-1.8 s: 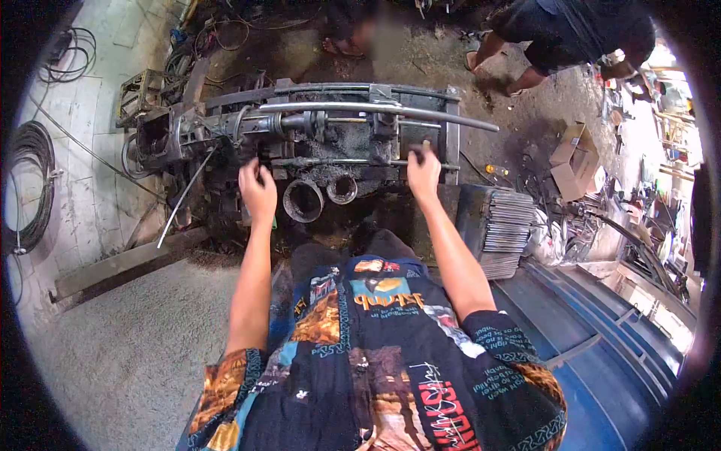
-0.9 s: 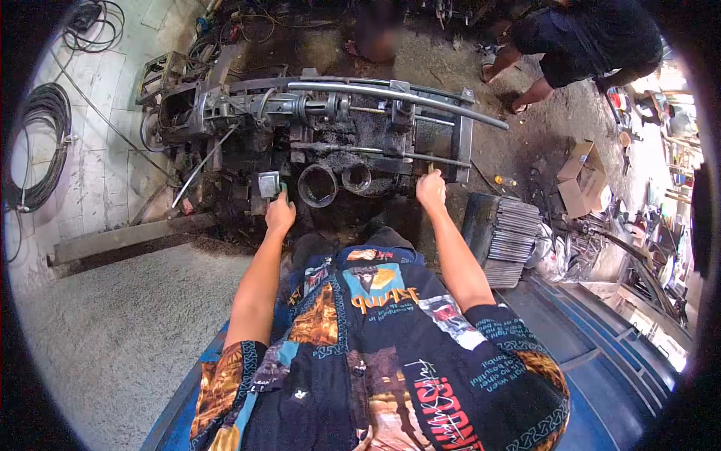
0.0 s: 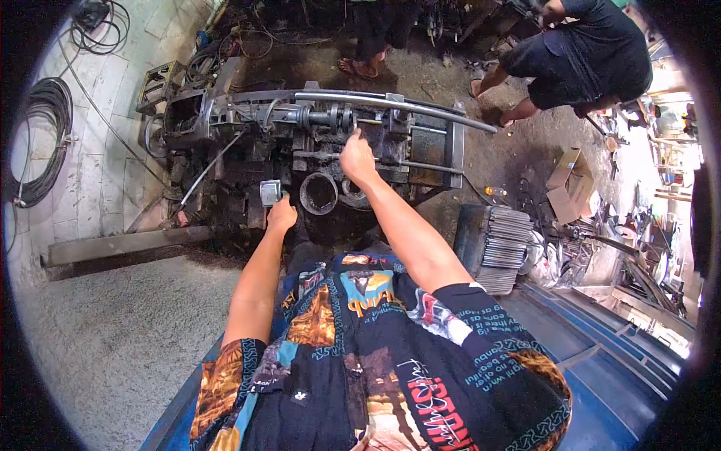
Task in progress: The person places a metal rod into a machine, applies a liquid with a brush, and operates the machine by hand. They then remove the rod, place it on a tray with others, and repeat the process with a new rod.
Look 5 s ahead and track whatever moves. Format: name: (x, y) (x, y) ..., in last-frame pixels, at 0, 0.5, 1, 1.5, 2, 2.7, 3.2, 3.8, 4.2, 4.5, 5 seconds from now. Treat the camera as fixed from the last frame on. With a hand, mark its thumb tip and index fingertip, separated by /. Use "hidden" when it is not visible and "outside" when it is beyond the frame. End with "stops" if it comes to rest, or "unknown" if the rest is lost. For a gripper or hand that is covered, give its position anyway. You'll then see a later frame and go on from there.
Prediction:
wooden-handled brush: (357, 129) (355, 127) (356, 126) (356, 124) (357, 123) (356, 150) (357, 144) (359, 141) (360, 118) (355, 138) (361, 151)
right hand: (353, 145)/(363, 133) (353, 145)/(362, 132) (353, 141)/(362, 133) (354, 141)/(362, 133) (354, 136)/(361, 131) (355, 163)/(360, 160) (354, 155)/(361, 150) (356, 152)/(362, 146) (358, 125)/(362, 127) (352, 147)/(356, 148) (363, 161)/(367, 152)

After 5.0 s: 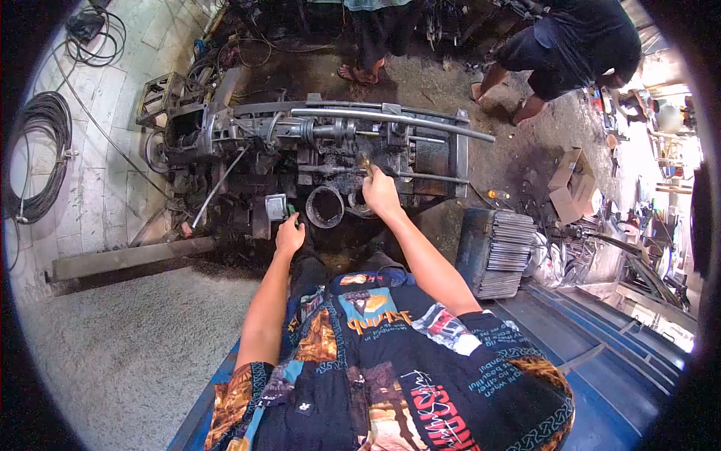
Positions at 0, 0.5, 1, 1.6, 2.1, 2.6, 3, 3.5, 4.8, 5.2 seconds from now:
wooden-handled brush: (367, 167) (361, 148) (361, 140) (419, 210) (433, 174) (436, 173) hidden hidden hidden hidden
right hand: (370, 177)/(373, 167) (359, 172)/(368, 156) (356, 164)/(369, 145) (429, 219)/(422, 222) (430, 189)/(432, 184) (438, 192)/(443, 190) (389, 119)/(394, 111) (377, 102)/(387, 106) (376, 122)/(387, 108) (388, 122)/(396, 114)

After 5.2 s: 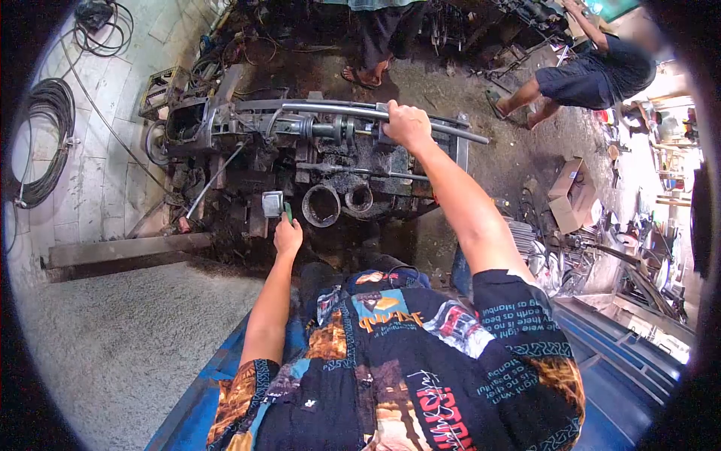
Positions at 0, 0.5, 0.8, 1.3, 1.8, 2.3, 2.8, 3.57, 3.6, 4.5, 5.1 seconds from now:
thin metal rod: (213, 179) (213, 179) (213, 179) (213, 179) (213, 179) (213, 179) (213, 179) (229, 185) (229, 187) (179, 154) (181, 154)
long steel bar: (389, 115) (387, 116) (386, 115) (384, 116) (382, 117) (379, 114) (384, 111) (365, 109) stops
dark rag: hidden hidden hidden hidden hidden hidden hidden (189, 178) (189, 178) (165, 173) (151, 134)
left hand: (294, 219)/(284, 213) (294, 217)/(287, 215) (293, 217)/(287, 215) (293, 218)/(287, 215) (295, 231)/(292, 233) (299, 229)/(294, 228) (262, 232)/(256, 227) (193, 192)/(186, 185) (191, 191)/(183, 184) (167, 184)/(160, 171) (148, 131)/(145, 128)
right hand: (387, 121)/(396, 113) (369, 118)/(390, 111) (368, 111)/(391, 114) (366, 109)/(390, 115) (365, 109)/(389, 114) (366, 108)/(388, 111) (365, 111)/(378, 104) (221, 166)/(221, 181) (219, 167)/(219, 180) (170, 160)/(179, 167) (169, 143)/(179, 146)

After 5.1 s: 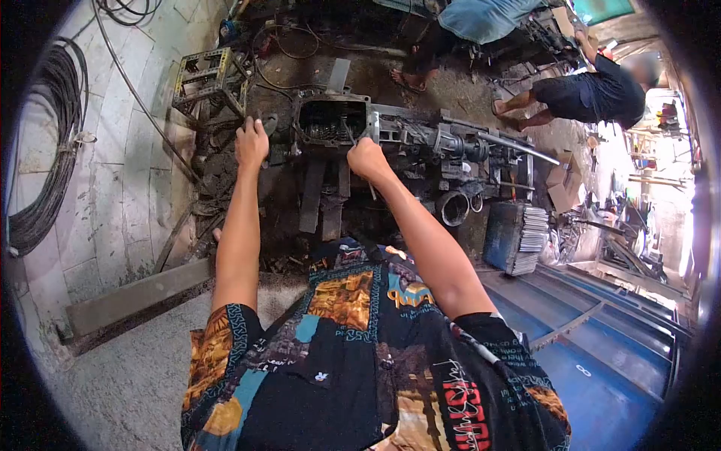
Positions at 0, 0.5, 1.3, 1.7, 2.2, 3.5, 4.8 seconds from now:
thin metal rod: (362, 161) (357, 165) (390, 142) (391, 124) (391, 122) (391, 122) (414, 150)
left hand: (261, 123)/(243, 119) (264, 126)/(251, 134) (262, 131)/(247, 139) (261, 131)/(247, 138) stops
right hand: (354, 146)/(360, 151) (355, 152)/(355, 160) (399, 149)/(406, 154) (402, 122)/(404, 123) (408, 123)/(409, 123) (402, 125)/(404, 125) (418, 154)/(422, 159)

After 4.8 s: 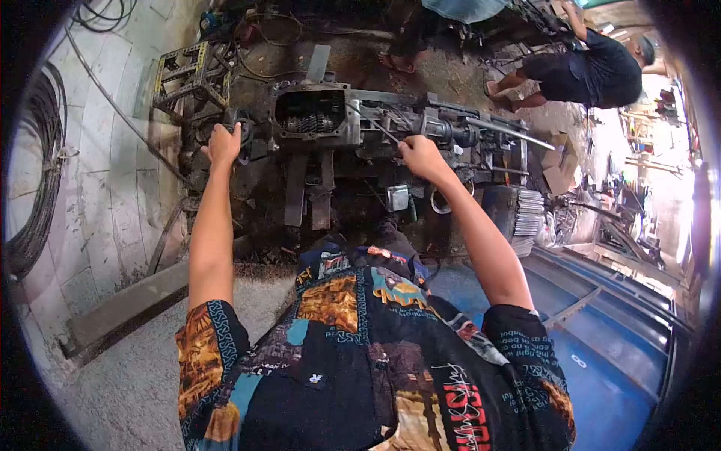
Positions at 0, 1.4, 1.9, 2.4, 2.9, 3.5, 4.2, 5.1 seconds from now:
thin metal rod: (394, 140) (429, 169) (425, 185) (418, 171) (426, 189) stops
dark rag: (235, 126) (294, 173) (298, 175) (300, 171) hidden hidden hidden hidden
left hand: (237, 125)/(221, 131) (304, 182)/(284, 173) (308, 183)/(291, 174) (319, 194)/(296, 174) (338, 189)/(324, 172) (419, 213)/(414, 207) (417, 209)/(418, 213) (429, 208)/(419, 202)
right hand: (399, 144)/(404, 149) (426, 163)/(423, 166) (416, 174)/(411, 171) (415, 178)/(416, 176) (436, 157)/(441, 156) (522, 139)/(524, 130) (513, 140)/(517, 133) (516, 141)/(520, 134)

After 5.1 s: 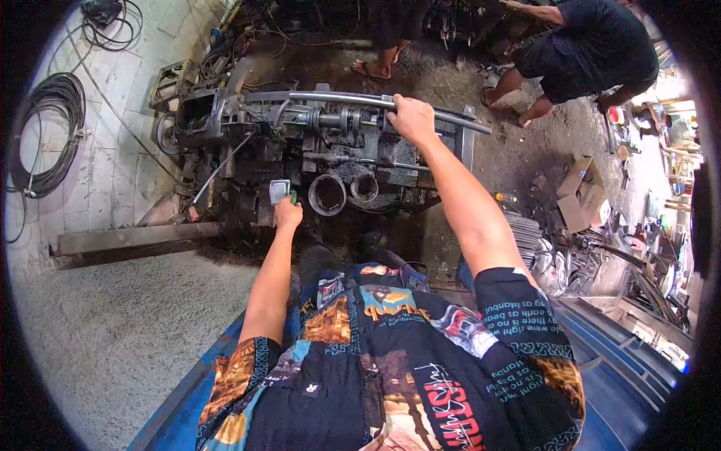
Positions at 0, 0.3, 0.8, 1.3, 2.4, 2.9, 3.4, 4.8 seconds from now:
long steel bar: (394, 105) (394, 105) (396, 105) (397, 105) (400, 105) (403, 106) (405, 106) (410, 107)
right hand: (389, 114)/(398, 105) (390, 114)/(398, 104) (394, 114)/(401, 107) (393, 113)/(402, 104) (397, 114)/(405, 105) (400, 114)/(408, 105) (403, 115)/(411, 106) (406, 116)/(415, 107)

